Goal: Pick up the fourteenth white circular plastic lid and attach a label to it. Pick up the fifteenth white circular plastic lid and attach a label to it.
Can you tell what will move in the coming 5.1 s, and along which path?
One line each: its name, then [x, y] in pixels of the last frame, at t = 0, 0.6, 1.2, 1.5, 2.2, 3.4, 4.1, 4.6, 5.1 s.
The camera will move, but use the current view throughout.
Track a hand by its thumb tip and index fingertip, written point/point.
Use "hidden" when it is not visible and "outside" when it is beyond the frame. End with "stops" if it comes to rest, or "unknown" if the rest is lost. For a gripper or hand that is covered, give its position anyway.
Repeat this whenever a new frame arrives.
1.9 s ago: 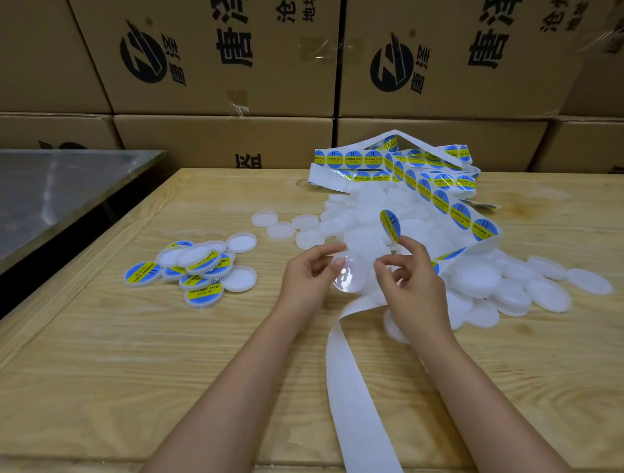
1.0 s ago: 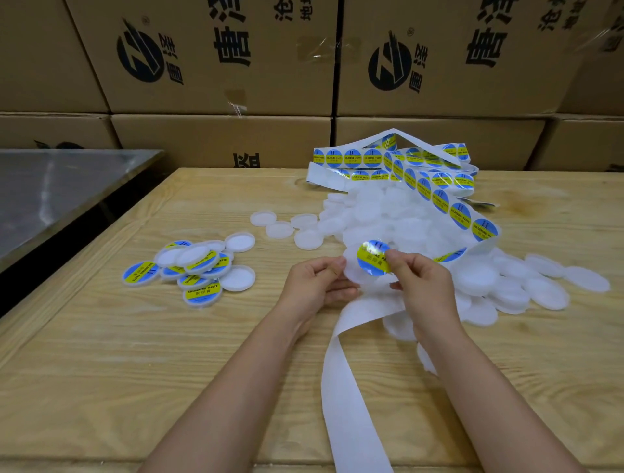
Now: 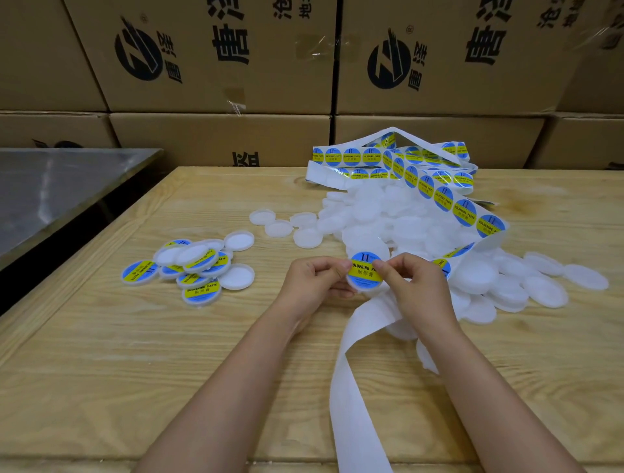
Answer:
white round plastic lid: [366, 272] [368, 267] [377, 271] [368, 262] [363, 268] [252, 255] stops
long backing strip of labels: [474, 246] [474, 246] [474, 246] [474, 246] [474, 246] [441, 232] [432, 248] [448, 238] [446, 240]
round blue and yellow label: hidden hidden hidden hidden hidden [408, 266] [373, 278] [361, 270] [367, 260]
left hand: [349, 262]/[356, 269] [353, 261]/[357, 271] [361, 267]/[364, 275] [348, 257]/[355, 262] [348, 257]/[353, 266] [318, 257]/[326, 243] [368, 275]/[364, 266] [350, 267]/[346, 265] [353, 260]/[349, 257]
right hand: [374, 259]/[380, 276] [373, 258]/[382, 246] [360, 257]/[387, 264] [358, 261]/[377, 254] [350, 268]/[373, 265] [422, 265]/[426, 223] [381, 265]/[382, 237] [406, 247]/[414, 252] [378, 260]/[381, 262]

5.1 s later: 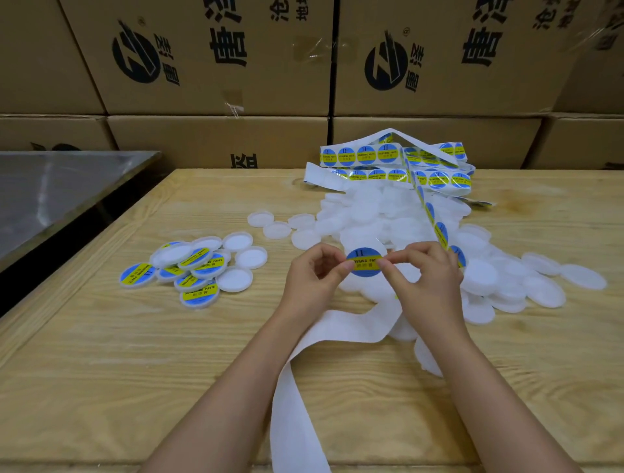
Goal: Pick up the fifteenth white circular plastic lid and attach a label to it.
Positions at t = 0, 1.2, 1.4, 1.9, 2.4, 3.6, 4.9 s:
white round plastic lid: hidden [358, 268] [365, 268] [367, 264] [362, 261] [369, 263] [368, 259]
round blue and yellow label: [365, 261] [394, 221] [395, 220] [402, 216] [372, 257] stops
left hand: [351, 262]/[347, 259] [371, 284]/[353, 242] [351, 268]/[355, 249] [354, 267]/[361, 264] [348, 262]/[359, 260] [356, 263]/[364, 266] [351, 263]/[362, 265]
right hand: [376, 261]/[379, 264] [377, 259]/[395, 231] [386, 256]/[397, 231] [381, 259]/[400, 226] [391, 245]/[385, 260] [382, 254]/[390, 268] [356, 262]/[378, 254]

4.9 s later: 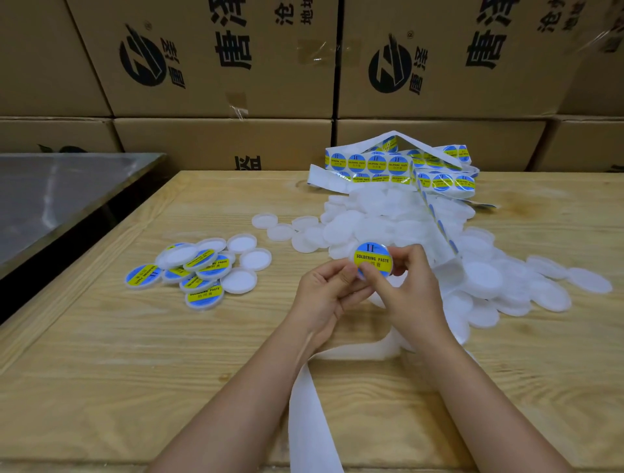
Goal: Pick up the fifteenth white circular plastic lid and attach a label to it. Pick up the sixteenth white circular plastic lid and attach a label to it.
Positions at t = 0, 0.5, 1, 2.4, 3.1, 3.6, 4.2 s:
long backing strip of labels: [449, 242] [449, 242] [449, 242] [433, 249] [424, 252] [437, 247] [446, 244]
white round plastic lid: [372, 261] [375, 266] [316, 257] [257, 259] stops
round blue and yellow label: [372, 260] [375, 265] [316, 257] hidden hidden hidden hidden
round blue and yellow label: hidden hidden hidden [406, 288] [390, 295] [377, 256] [389, 253]
left hand: [356, 265]/[366, 267] [358, 267]/[368, 267] [298, 246]/[307, 238] [402, 295]/[400, 253] [399, 302]/[388, 283] [362, 269]/[363, 262] [367, 284]/[360, 245]
right hand: [360, 265]/[382, 256] [386, 255]/[392, 264] [407, 249]/[419, 233] [425, 254]/[436, 244] [400, 264]/[405, 245] [431, 278]/[434, 257] [400, 262]/[404, 268]

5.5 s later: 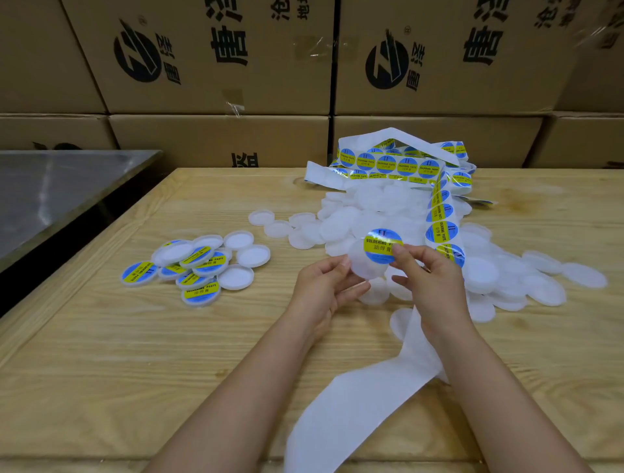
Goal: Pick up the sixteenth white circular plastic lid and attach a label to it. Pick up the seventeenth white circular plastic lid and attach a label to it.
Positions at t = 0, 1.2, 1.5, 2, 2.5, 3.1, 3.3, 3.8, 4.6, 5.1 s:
white round plastic lid: [368, 259] [372, 262] [371, 263] [371, 265] [370, 260] [386, 263] [389, 267] [371, 260] [348, 254] [290, 257]
round blue and yellow label: [382, 246] [372, 259] [371, 261] [371, 263] [370, 259] [386, 262] [389, 266] [371, 259] [348, 253] [290, 256]
left hand: [349, 260]/[362, 261] [353, 260]/[363, 264] [356, 263]/[365, 263] [354, 266]/[363, 270] [353, 263]/[359, 264] [369, 263]/[379, 264] [367, 271]/[374, 269] [353, 260]/[366, 260] [331, 251]/[339, 252] [231, 241]/[230, 245]
right hand: [391, 245]/[391, 252] [383, 256]/[383, 265] [381, 257]/[382, 270] [380, 262]/[384, 275] [380, 258]/[388, 270] [402, 241]/[406, 260] [385, 243]/[404, 262] [380, 249]/[391, 259] [386, 252]/[406, 228] [441, 256]/[453, 244]

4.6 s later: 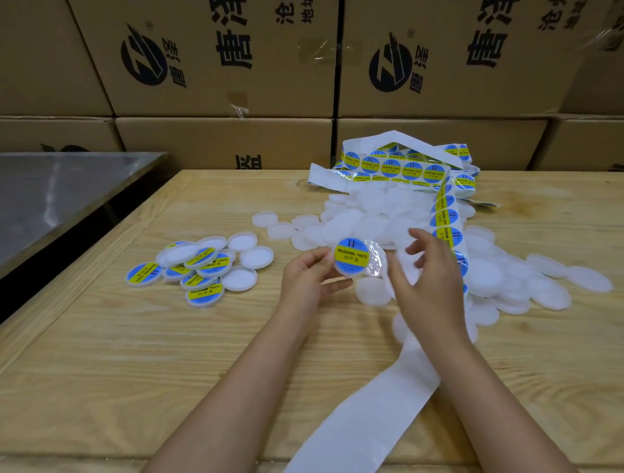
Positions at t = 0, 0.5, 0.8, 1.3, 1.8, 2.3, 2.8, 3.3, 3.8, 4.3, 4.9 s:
long backing strip of labels: [449, 241] [442, 250] [442, 252] [426, 255] [408, 252] [419, 255] [442, 248] stops
white round plastic lid: [351, 257] [293, 259] [261, 260] [212, 263] stops
round blue and yellow label: [351, 256] [293, 258] [261, 259] [212, 262] stops
white round plastic lid: hidden hidden hidden hidden hidden hidden [393, 287] [396, 292] [366, 287] [362, 265] [366, 268]
round blue and yellow label: hidden [433, 293] [433, 295] [419, 298] [390, 291] [391, 284] [374, 259] [410, 240] [377, 236] [395, 227] [367, 266]
left hand: [334, 253]/[342, 254] [235, 242]/[234, 246] [227, 263]/[230, 262] [355, 269]/[353, 249] [397, 292]/[389, 269] [377, 277]/[378, 278] [358, 262]/[359, 262] [389, 309]/[390, 298] [359, 262]/[367, 266] [346, 262]/[360, 260] [348, 261]/[360, 266]
right hand: [389, 254]/[408, 230] [444, 259]/[456, 247] [445, 262]/[450, 255] [431, 260]/[432, 248] [398, 256]/[402, 246] [430, 267]/[423, 259] [389, 265]/[387, 260] [421, 250]/[421, 253] [378, 274]/[383, 251] [399, 246]/[403, 245] [381, 256]/[381, 273]

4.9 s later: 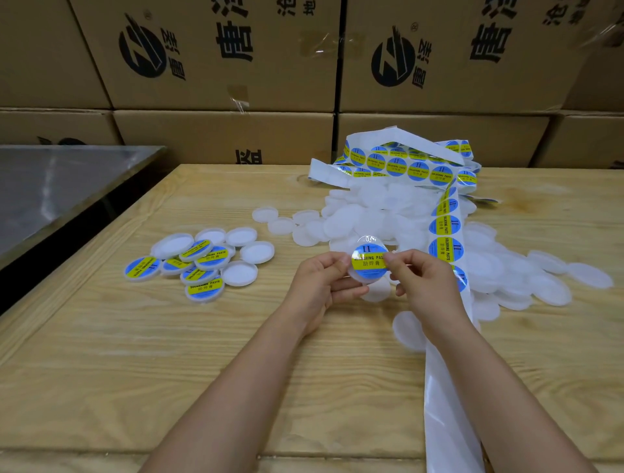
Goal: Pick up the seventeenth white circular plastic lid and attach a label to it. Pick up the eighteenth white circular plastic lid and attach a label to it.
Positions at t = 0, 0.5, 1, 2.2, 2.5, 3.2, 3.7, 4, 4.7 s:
white round plastic lid: [369, 263] [370, 264] [371, 265] [380, 271] [379, 268] [368, 258] [377, 263] [376, 268] [299, 259]
round blue and yellow label: [370, 261] [370, 262] [371, 264] [379, 270] [379, 266] [367, 258] [376, 263] [376, 267] hidden
left hand: [350, 256]/[363, 261] [353, 257]/[365, 263] [358, 260]/[367, 265] [364, 266]/[373, 270] [363, 266]/[372, 271] [346, 252]/[363, 258] [357, 257]/[377, 261] [360, 259]/[375, 265] [241, 258]/[242, 243]
right hand: [383, 252]/[383, 268] [384, 255]/[386, 270] [382, 257]/[387, 271] [379, 252]/[394, 270] [359, 257]/[387, 266] [354, 261]/[377, 255] [382, 246]/[395, 267] [394, 243]/[396, 268] [447, 254]/[467, 236]

